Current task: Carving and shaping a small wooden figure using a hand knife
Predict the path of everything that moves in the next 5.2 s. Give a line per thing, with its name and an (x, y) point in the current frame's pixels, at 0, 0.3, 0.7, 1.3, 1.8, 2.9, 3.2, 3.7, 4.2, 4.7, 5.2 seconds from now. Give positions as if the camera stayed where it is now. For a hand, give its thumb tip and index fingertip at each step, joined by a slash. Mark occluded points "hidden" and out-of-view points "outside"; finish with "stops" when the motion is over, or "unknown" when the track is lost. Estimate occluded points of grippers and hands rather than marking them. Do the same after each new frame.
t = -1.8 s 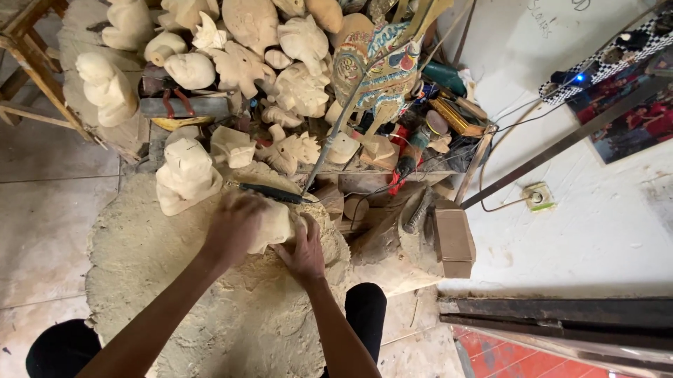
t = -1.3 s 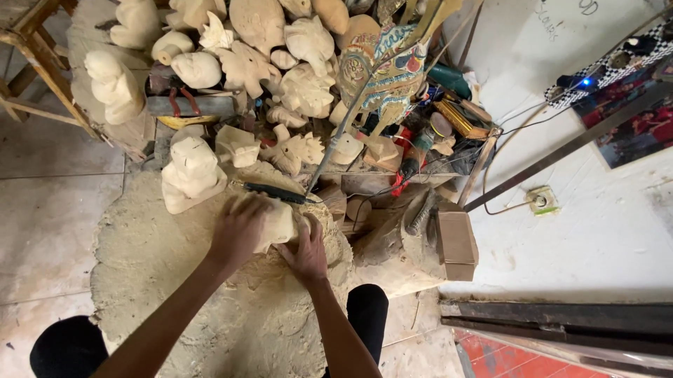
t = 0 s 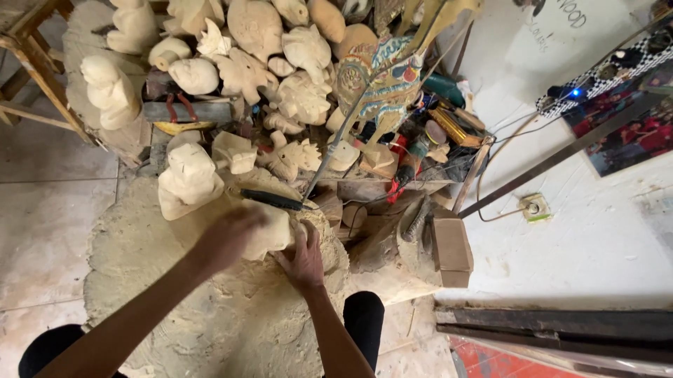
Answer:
pale wooden figure with a flat square base: (270, 231) (269, 231) (269, 230) (263, 222) (268, 226) (269, 233) (266, 234) (257, 236) (256, 225) (268, 230) (265, 224)
small piece of sandpaper: (260, 216) (266, 221) (265, 222) (279, 227) hidden (262, 231) (262, 231) (264, 229) (264, 229) (254, 229) (266, 242)
left hand: (248, 226)/(258, 220) (249, 229)/(262, 223) (245, 233)/(258, 225) (262, 237)/(273, 228) (249, 222)/(258, 211) (267, 268)/(254, 200) (265, 262)/(251, 210) (261, 264)/(250, 212) (264, 258)/(242, 197) (271, 257)/(252, 201) (276, 256)/(266, 195)
right hand: (273, 251)/(291, 223) (272, 252)/(291, 222) (271, 250)/(291, 222) (272, 251)/(291, 222) (271, 251)/(290, 222) (273, 256)/(291, 224) (277, 258)/(284, 225) (261, 235)/(261, 223) (258, 243)/(258, 225) (255, 239)/(253, 230) (284, 236)/(278, 220)

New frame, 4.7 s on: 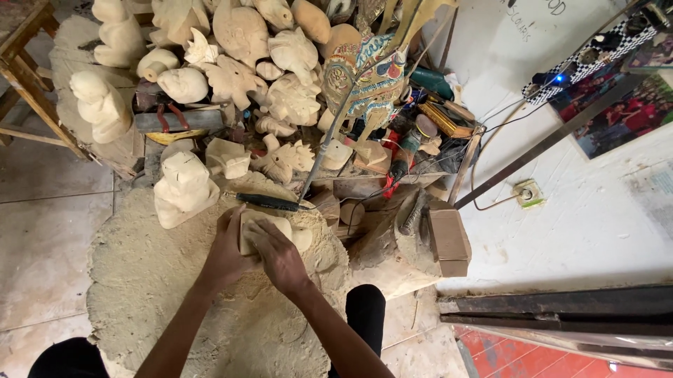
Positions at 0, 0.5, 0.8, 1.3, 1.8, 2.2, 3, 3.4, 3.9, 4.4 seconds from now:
pale wooden figure with a flat square base: (265, 231) (261, 226) (262, 224) (269, 225) (273, 223) (268, 217) (272, 216) (269, 218) (266, 221) (262, 227)
small piece of sandpaper: (251, 231) (263, 243) (272, 251) (270, 237) (268, 225) (266, 215) (270, 210) (253, 196) (258, 202) hidden
left hand: (269, 258)/(247, 204) (274, 256)/(260, 197) (272, 251)/(260, 191) (277, 256)/(270, 195) (281, 253)/(280, 192) (272, 224)/(273, 194) (281, 215)/(271, 187) (277, 210)/(267, 185) (271, 214)/(264, 197) (278, 216)/(258, 191)
right hand: (252, 241)/(250, 232) (281, 236)/(274, 221) (270, 237)/(272, 213) (285, 239)/(284, 218) (288, 241)/(288, 222) (278, 241)/(278, 219) (284, 240)/(285, 218) (285, 237)/(285, 213) (284, 234)/(282, 211) (282, 240)/(279, 218)

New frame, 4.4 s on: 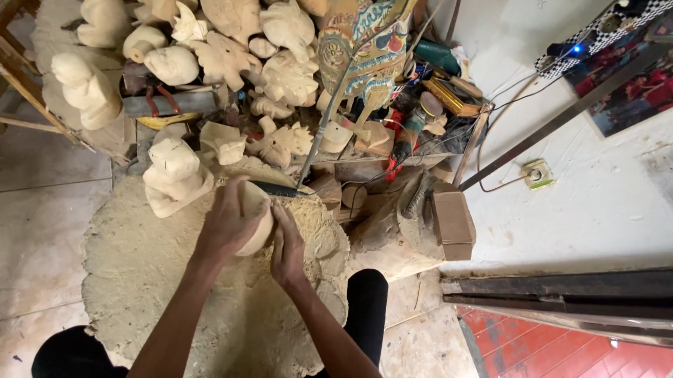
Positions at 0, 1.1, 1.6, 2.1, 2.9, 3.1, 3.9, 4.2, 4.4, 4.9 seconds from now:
pale wooden figure with a flat square base: (256, 217) (254, 226) (252, 225) (254, 228) (260, 225) (261, 223) (258, 231) (254, 228) (258, 224) (253, 231)
small piece of sandpaper: hidden (254, 221) (247, 229) (291, 216) (246, 227) (241, 234) (289, 216) (270, 221) (249, 231) hidden
left hand: (272, 206)/(250, 180) (261, 265)/(244, 199) (260, 265)/(240, 207) (258, 261)/(238, 205) (258, 260)/(241, 205) (258, 264)/(238, 202) (259, 265)/(242, 207) (261, 263)/(241, 207) (259, 261)/(240, 207) (262, 263)/(232, 199)
right hand: (278, 230)/(274, 207) (251, 232)/(249, 217) (253, 243)/(248, 234) (288, 222)/(284, 212) (248, 243)/(241, 229) (242, 246)/(241, 240) (289, 222)/(286, 210) (266, 232)/(257, 222) (244, 247)/(237, 233) (252, 222)/(248, 212)

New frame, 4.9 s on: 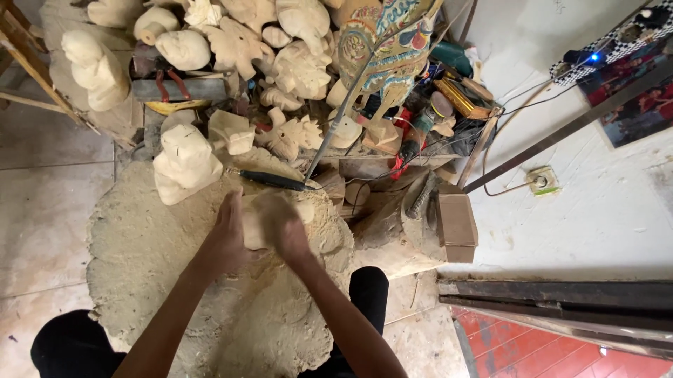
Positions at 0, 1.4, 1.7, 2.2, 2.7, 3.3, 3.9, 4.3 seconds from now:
pale wooden figure with a flat square base: (261, 220) (265, 217) (265, 212) (265, 213) (267, 216) (263, 215) (265, 218) (276, 213)
small piece of sandpaper: hidden hidden hidden (296, 205) (301, 206) (300, 206) (307, 216) (298, 203)
left hand: (268, 253)/(241, 187) (270, 248)/(252, 194) (270, 247)/(250, 191) (268, 249)/(251, 192) (269, 254)/(254, 194) (272, 249)/(251, 192) (265, 252)/(245, 194) (282, 242)/(267, 182)
right hand: (260, 212)/(257, 201) (288, 214)/(283, 201) (299, 216)/(297, 204) (302, 211)/(296, 201) (301, 209)/(294, 200) (291, 218)/(284, 211) (308, 221)/(300, 213) (301, 203)/(297, 199)

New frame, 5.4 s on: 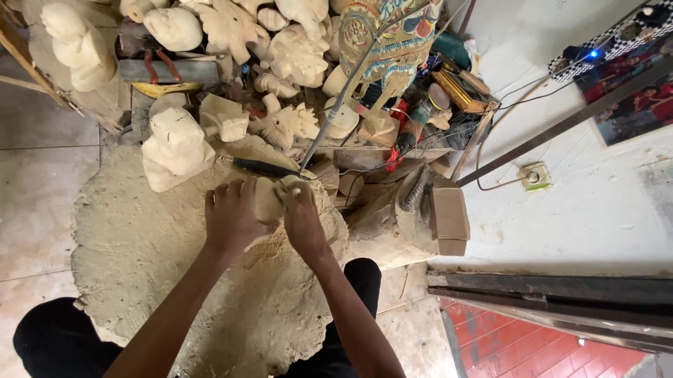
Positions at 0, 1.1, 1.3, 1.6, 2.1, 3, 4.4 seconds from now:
small piece of sandpaper: (287, 188) (287, 188) (283, 191) (294, 192) (305, 208) (305, 204) (289, 197)
left hand: (281, 224)/(253, 180) (278, 227)/(255, 180) (278, 225)/(254, 178) (275, 222)/(254, 179) (273, 224)/(256, 175) (267, 220)/(253, 176) (270, 227)/(259, 177)
right hand: (285, 202)/(278, 192) (282, 199)/(279, 189) (278, 203)/(273, 194) (292, 201)/(288, 197) (300, 214)/(293, 207) (296, 214)/(292, 211) (290, 203)/(282, 192)

